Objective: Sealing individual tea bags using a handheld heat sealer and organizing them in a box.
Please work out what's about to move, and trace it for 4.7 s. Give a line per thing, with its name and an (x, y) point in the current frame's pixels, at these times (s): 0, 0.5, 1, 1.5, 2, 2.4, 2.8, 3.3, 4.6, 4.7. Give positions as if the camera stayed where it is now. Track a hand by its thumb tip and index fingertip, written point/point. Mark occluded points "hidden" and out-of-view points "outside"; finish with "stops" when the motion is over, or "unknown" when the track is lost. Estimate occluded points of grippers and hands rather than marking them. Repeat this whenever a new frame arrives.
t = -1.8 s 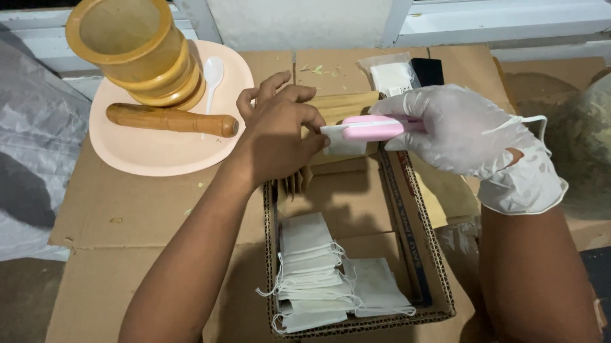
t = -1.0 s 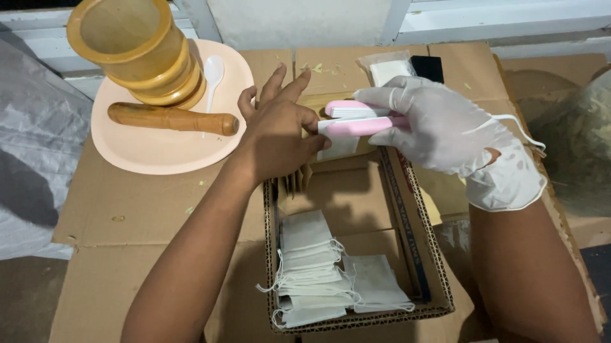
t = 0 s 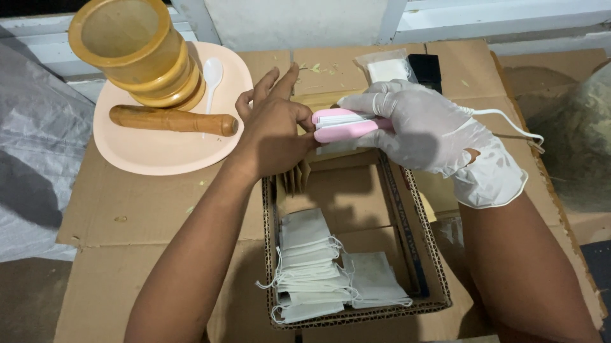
left hand: (319, 147)/(313, 147) (319, 144)/(316, 145) (325, 147)/(312, 146) (343, 147)/(335, 112) (337, 156)/(330, 100) (333, 157)/(330, 98) (330, 155)/(331, 102) (322, 157)/(328, 90) (334, 146)/(322, 125) (333, 146)/(323, 126)
right hand: (382, 128)/(342, 103) (377, 126)/(339, 108) (366, 126)/(340, 106) (350, 132)/(335, 105) (367, 129)/(340, 105) (369, 134)/(360, 106) (369, 134)/(352, 110) (360, 133)/(340, 111) (360, 128)/(343, 95) (362, 130)/(344, 95)

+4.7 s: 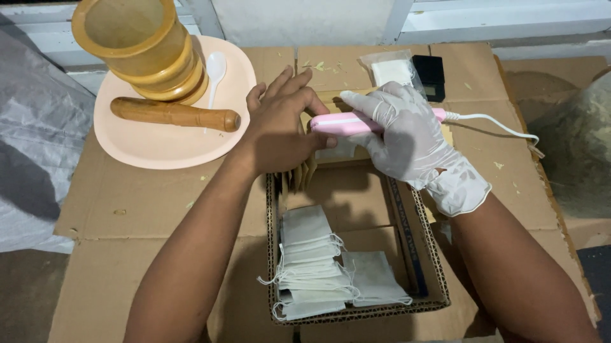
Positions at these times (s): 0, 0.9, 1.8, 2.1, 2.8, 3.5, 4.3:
right hand: (364, 130)/(348, 95) (357, 131)/(350, 100) (355, 131)/(350, 100) (354, 130)/(350, 101) (356, 132)/(350, 102) (348, 139)/(348, 104) (347, 139)/(347, 105)

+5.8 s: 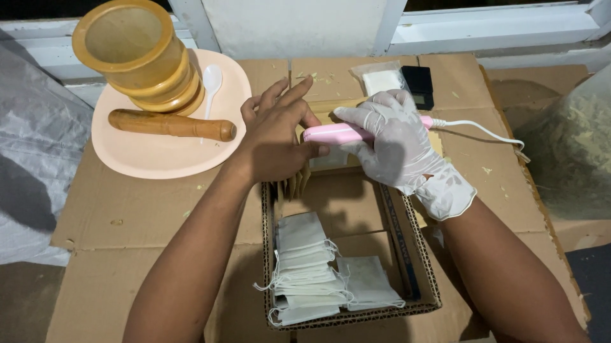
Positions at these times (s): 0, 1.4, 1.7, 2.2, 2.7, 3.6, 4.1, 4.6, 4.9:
pink handheld heat sealer: (368, 130) (371, 129) (400, 125) (535, 153) (546, 169) (548, 177) (567, 186) (539, 228) (539, 228)
kraft paper envelope: hidden (428, 197) (428, 197) (428, 197) (428, 197) (428, 197) (429, 189) (450, 173) (465, 136)
left hand: (330, 151)/(316, 135) (331, 157)/(321, 106) (339, 155)/(329, 89) (441, 169)/(434, 94) (465, 178)/(471, 136) (437, 188)/(451, 170) (418, 167)/(439, 154) (442, 121)/(460, 124) (429, 102)/(440, 96)
right hand: (341, 149)/(339, 114) (356, 147)/(352, 102) (372, 151)/(371, 96) (458, 177)/(470, 112) (478, 175)/(510, 150) (475, 168)/(487, 151) (463, 178)/(463, 162) (481, 184)/(478, 151) (492, 154)/(486, 118)

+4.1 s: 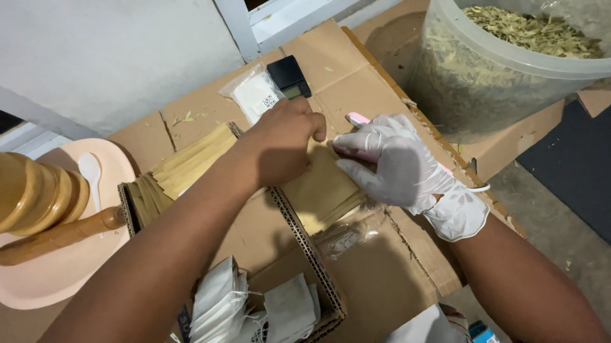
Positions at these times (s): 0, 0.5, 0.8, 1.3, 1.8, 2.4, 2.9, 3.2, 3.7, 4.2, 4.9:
pink handheld heat sealer: (391, 148) (351, 221) stops
kraft paper envelope: (323, 181) (312, 168) (280, 140) (179, 187) (165, 202) (160, 182) (190, 185) (198, 199) (197, 195) (201, 200) (182, 207)
left hand: (300, 166)/(317, 143) (284, 120)/(301, 115) (229, 122)/(235, 112) (165, 224)/(116, 164) (166, 222)/(134, 160) (135, 189)/(114, 158) (146, 197)/(87, 140) (159, 195)/(153, 177) (171, 216)/(163, 184) (195, 236)/(170, 174) (155, 219)/(157, 205)
right hand: (337, 162)/(333, 146) (336, 170)/(328, 135) (306, 149)/(297, 110) (199, 167)/(171, 123) (182, 191)/(146, 141) (175, 179)/(153, 88) (212, 179)/(187, 168) (213, 186)/(169, 158) (190, 175)/(167, 124) (195, 182)/(160, 129) (192, 190)/(159, 137)

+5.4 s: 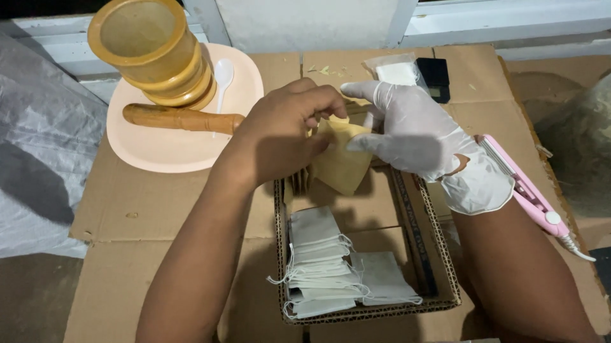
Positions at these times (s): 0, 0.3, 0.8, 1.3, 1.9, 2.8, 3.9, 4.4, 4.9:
kraft paper envelope: (343, 155) (343, 157) (342, 159) (345, 156) (339, 134) (342, 137) (342, 157) (338, 158) (334, 159)
left hand: (329, 140)/(342, 127) (334, 140)/(339, 133) (322, 138)/(333, 147) (328, 123)/(324, 126) (311, 109)/(304, 121) (316, 111)/(296, 130) (336, 153)/(324, 159) (314, 149)/(335, 143) (307, 146)/(326, 137)
right hand: (345, 145)/(344, 86) (344, 144)/(343, 85) (338, 155)/(336, 90) (351, 160)/(341, 86) (355, 173)/(356, 69) (357, 177)/(346, 82) (358, 143)/(355, 146) (366, 153)/(345, 153) (346, 162)/(340, 167)

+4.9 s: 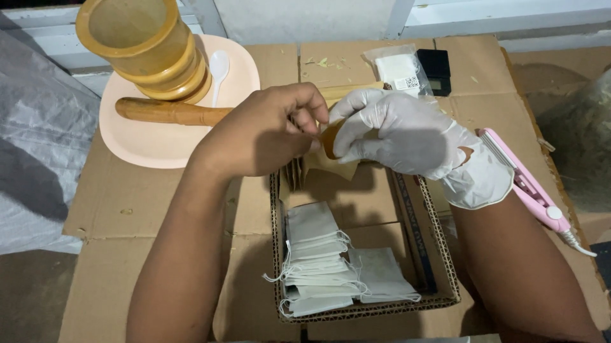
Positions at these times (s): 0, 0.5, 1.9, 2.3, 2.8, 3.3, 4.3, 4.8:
white tea bag: hidden hidden hidden hidden (349, 126) (346, 119) (360, 87) (353, 107)
left hand: (304, 140)/(324, 131) (316, 132)/(328, 134) (317, 132)/(324, 135) (313, 134)/(320, 136) (317, 138)/(318, 138) (313, 138)/(321, 139) (318, 143)/(319, 139) (319, 143)/(318, 137)
right hand: (344, 157)/(338, 162) (339, 157)/(330, 151) (351, 116)/(344, 108) (345, 129)/(336, 131) (360, 117)/(355, 113) (363, 115)/(365, 124) (391, 81)/(398, 79) (384, 91)/(391, 89)

